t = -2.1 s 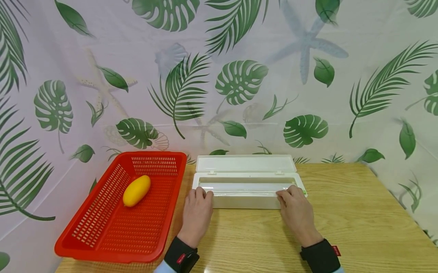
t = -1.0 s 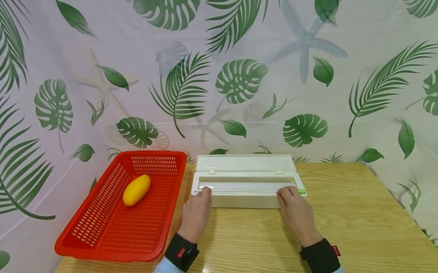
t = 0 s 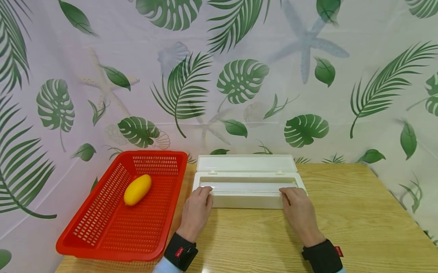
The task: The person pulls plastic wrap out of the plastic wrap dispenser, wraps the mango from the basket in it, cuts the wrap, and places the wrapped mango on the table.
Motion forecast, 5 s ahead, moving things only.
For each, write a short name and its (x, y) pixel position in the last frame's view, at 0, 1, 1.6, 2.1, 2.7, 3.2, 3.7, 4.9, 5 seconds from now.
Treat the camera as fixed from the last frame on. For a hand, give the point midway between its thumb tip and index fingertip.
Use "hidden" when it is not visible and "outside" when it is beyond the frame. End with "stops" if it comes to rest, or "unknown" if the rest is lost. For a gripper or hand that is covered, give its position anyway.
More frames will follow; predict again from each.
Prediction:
left hand: (219, 188) (218, 186) (218, 185) (220, 180) (218, 177) (217, 177) unknown
right hand: (283, 188) (286, 186) (286, 182) (285, 178) stops

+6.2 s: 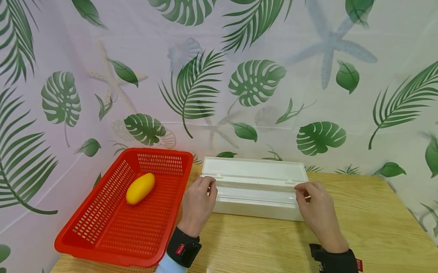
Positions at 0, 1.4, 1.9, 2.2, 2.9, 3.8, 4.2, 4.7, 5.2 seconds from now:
right hand: (297, 187) (298, 182) (300, 182) (303, 183) (308, 180) (309, 178) stops

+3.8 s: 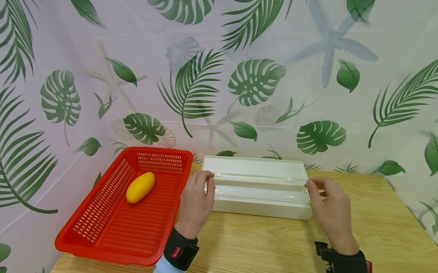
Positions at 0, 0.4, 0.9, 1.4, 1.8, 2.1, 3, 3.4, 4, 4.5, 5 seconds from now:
right hand: (309, 178) (309, 178) (309, 178) (311, 177) (312, 176) (312, 176) (316, 176) stops

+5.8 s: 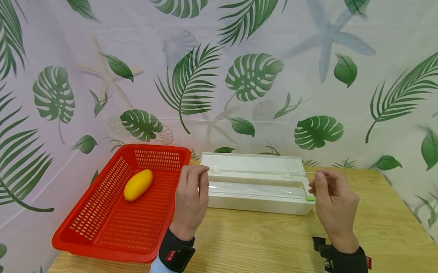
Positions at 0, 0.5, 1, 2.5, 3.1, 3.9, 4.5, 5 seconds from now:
clear plastic wrap sheet: (259, 181) (260, 180) (260, 181) (258, 201) (255, 231) (253, 235) stops
left hand: (216, 168) (215, 167) (215, 168) (210, 195) (213, 263) (214, 264) (217, 266) (216, 267)
right hand: (316, 170) (317, 169) (319, 169) (325, 209) (312, 261) outside outside outside

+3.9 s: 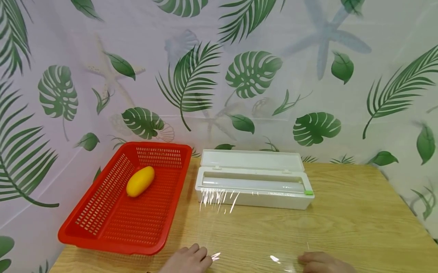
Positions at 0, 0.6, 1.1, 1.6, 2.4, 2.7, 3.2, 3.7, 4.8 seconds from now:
left hand: (216, 257) (219, 258) (218, 260) (217, 259) (218, 257) (219, 259) (215, 255) (220, 255) (198, 218)
right hand: (300, 271) (299, 269) (300, 267) (300, 266) (299, 261) (298, 263) (299, 258) (305, 261) (302, 255)

